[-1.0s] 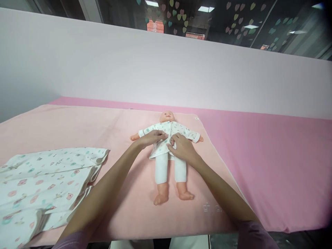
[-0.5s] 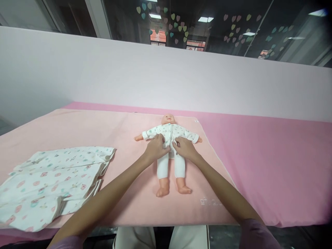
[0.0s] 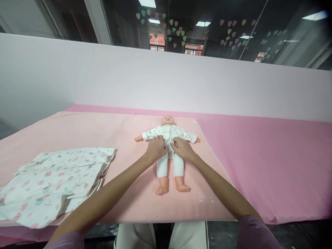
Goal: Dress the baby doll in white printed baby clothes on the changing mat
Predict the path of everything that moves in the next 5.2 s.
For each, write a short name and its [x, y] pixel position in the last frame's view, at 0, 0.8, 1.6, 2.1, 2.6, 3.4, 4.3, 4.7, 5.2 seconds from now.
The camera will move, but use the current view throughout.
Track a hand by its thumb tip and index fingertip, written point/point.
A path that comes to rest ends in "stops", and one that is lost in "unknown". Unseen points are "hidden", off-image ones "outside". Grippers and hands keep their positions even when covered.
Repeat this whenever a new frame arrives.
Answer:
white printed baby pants: [72, 158] [72, 158] [72, 158] [72, 158] [58, 169] hidden [169, 160] [159, 153] [161, 147]
white printed baby shirt: [168, 136] [169, 133] [183, 145] [148, 144] stops
left hand: [164, 146]/[162, 143] [161, 133]/[159, 137] [161, 128]/[160, 129] [86, 141]/[77, 142] [51, 139]/[38, 151] unknown
right hand: [172, 143]/[176, 146] [173, 139]/[178, 143] [179, 130]/[178, 128] [195, 195]/[189, 194] outside outside [200, 138]/[201, 139] [175, 132]/[176, 135] [171, 133]/[172, 135]

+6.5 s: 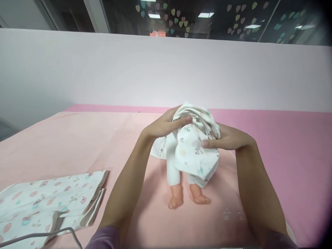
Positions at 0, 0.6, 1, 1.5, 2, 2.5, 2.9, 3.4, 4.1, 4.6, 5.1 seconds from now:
white printed baby pants: [196, 142] [203, 133] [198, 131] [199, 142] [182, 207] [182, 189] [184, 183] [189, 185] [192, 184] [192, 181] [195, 180]
left hand: [196, 121]/[196, 118] [197, 122]/[200, 118] [189, 124]/[192, 120] [199, 143]/[195, 135] [173, 207]/[175, 197] [168, 186]/[169, 181] [167, 184]/[162, 183] [199, 174]/[194, 168] [194, 176]/[193, 169] [194, 169]/[192, 169] [196, 177]/[197, 169]
right hand: [202, 147]/[190, 136] [211, 135]/[193, 120] [205, 130]/[194, 126] [203, 138]/[198, 132] [187, 194]/[188, 195] [188, 190]/[181, 179] [185, 184]/[185, 171] [196, 168]/[199, 166] [199, 165]/[194, 169] [200, 166]/[197, 172] [194, 156]/[190, 160]

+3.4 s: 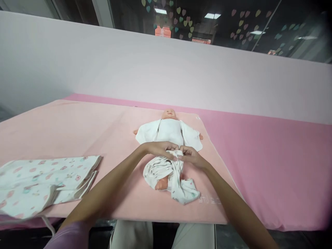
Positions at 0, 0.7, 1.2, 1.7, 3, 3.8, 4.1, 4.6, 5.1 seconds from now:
white printed baby pants: [170, 173] [173, 172] [174, 169] [176, 169] [175, 171] [181, 166] [180, 167] [178, 165] [174, 167]
left hand: [179, 163]/[177, 159] [175, 165]/[177, 161] [175, 159]/[175, 160] [176, 166]/[179, 161] [172, 161]/[177, 159] [172, 173]/[177, 170] [169, 156]/[173, 158] [173, 157]/[178, 155] [172, 158]/[177, 156]
right hand: [178, 159]/[182, 158] [181, 157]/[178, 161] [182, 158]/[179, 163] [178, 149]/[176, 153] [183, 168]/[180, 169] [189, 149]/[183, 156] [189, 163]/[183, 163] [184, 156]/[180, 159] [182, 165]/[179, 166]

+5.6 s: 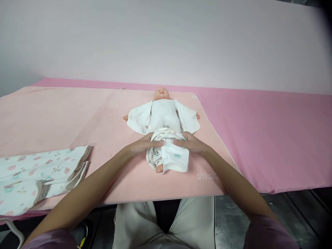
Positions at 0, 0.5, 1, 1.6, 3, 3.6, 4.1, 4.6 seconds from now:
white printed baby pants: [168, 149] [167, 151] [176, 158] [183, 166] [168, 152] [166, 149] [162, 141] [162, 140]
left hand: [167, 144]/[172, 140] [164, 152]/[172, 146] [176, 167]/[175, 167] [178, 163]/[180, 153] [160, 144]/[157, 146] [154, 135]/[153, 139] [160, 120]/[155, 124] [147, 117]/[158, 124]
right hand: [173, 143]/[172, 146] [178, 151]/[174, 152] [180, 168]/[181, 158] [189, 167]/[188, 162] [169, 135]/[175, 133] [179, 134]/[179, 136] [163, 122]/[168, 124] [176, 120]/[172, 124]

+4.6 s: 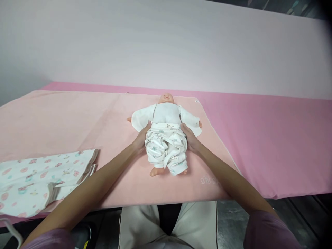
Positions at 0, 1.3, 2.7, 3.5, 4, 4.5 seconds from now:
white printed baby pants: [167, 144] [164, 134] [166, 132] [168, 130] [167, 127] [167, 130]
baby doll: [167, 128] [165, 124] [167, 123] stops
left hand: [153, 121]/[163, 128] [156, 108]/[162, 115] unknown
right hand: [181, 125]/[177, 128] [177, 112]/[176, 117] [176, 106]/[180, 109] [176, 104]/[178, 105] [169, 161]/[165, 157] [165, 161]/[165, 163]

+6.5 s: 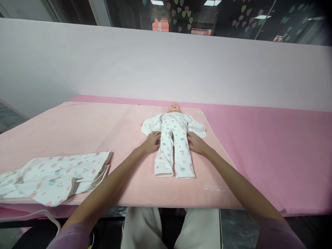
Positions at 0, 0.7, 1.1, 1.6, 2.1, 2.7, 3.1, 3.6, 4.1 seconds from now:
left hand: [163, 143]/[165, 139] [162, 142]/[160, 147] [165, 148]/[167, 145] [164, 144]/[163, 145] [164, 143]/[163, 144] [158, 124]/[156, 120] [170, 116]/[166, 117] [148, 130]/[141, 133] [157, 120]/[155, 119]
right hand: [187, 143]/[184, 143] [187, 146]/[190, 149] [182, 145]/[179, 141] [186, 142]/[189, 146] [186, 138]/[185, 142] [194, 126]/[193, 122] [183, 115]/[185, 119] [200, 137]/[206, 139] [190, 118]/[193, 119]

